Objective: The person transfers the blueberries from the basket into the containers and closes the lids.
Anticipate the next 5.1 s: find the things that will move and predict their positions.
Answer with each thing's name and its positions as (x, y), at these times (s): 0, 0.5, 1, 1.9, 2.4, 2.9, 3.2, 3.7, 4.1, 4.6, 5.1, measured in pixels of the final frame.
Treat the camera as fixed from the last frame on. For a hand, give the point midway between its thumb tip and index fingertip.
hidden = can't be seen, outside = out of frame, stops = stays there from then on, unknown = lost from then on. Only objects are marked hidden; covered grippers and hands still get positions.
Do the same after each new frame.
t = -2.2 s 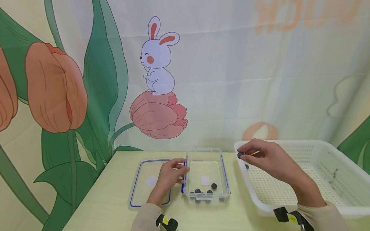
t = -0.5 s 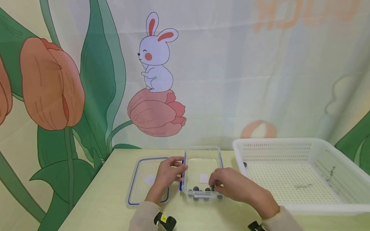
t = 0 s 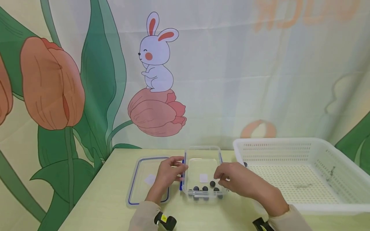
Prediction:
lighter blue blueberry: (245, 164) (245, 164) (245, 164) (245, 164) (245, 164) (248, 167) (247, 165) (248, 160) (250, 155) (251, 143) (241, 149)
right hand: (214, 178) (229, 158) (237, 146) (240, 156) (241, 160) (243, 164) (241, 164) (241, 165) (243, 153) (244, 143) (235, 147)

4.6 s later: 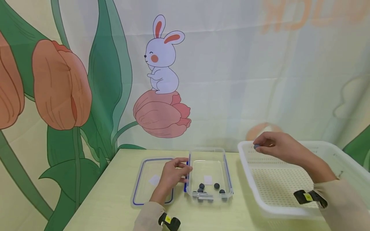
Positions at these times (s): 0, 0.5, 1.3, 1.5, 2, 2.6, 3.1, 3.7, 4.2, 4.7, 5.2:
lighter blue blueberry: (256, 146) (246, 152) (223, 173) (219, 180) (217, 189) (212, 190) (208, 191) stops
left hand: (190, 159) (190, 160) (190, 160) (190, 160) (190, 160) (189, 160) (183, 153) (160, 152) (147, 159) (142, 166) (140, 172)
right hand: (249, 146) (240, 150) (218, 170) (214, 177) (211, 186) (213, 181) (206, 171) (178, 169) (163, 170) (163, 173) (166, 174)

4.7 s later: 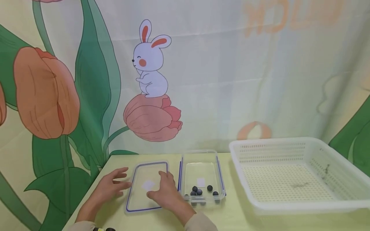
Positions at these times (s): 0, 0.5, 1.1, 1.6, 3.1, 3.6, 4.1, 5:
clear lid with blue rim: (148, 186) (144, 189) (138, 187) (142, 175) (195, 138) (195, 149) (199, 162) (193, 168)
left hand: (135, 171) (133, 177) (127, 172) (128, 159) (176, 143) (177, 146) (181, 156) (178, 162)
right hand: (156, 176) (160, 178) (161, 171) (166, 160) (214, 138) (213, 143) (215, 157) (210, 165)

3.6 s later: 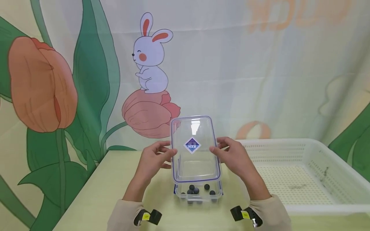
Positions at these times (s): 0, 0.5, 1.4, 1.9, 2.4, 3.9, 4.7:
clear lid with blue rim: (194, 147) (197, 160) (192, 167) (187, 170) (186, 170) (187, 168) hidden
clear container with blue latches: (198, 178) (198, 178) (193, 178) (187, 178) (186, 178) (187, 175) hidden
left hand: (175, 143) (179, 154) (176, 160) (172, 162) stops
right hand: (212, 142) (214, 156) (208, 164) (204, 163) stops

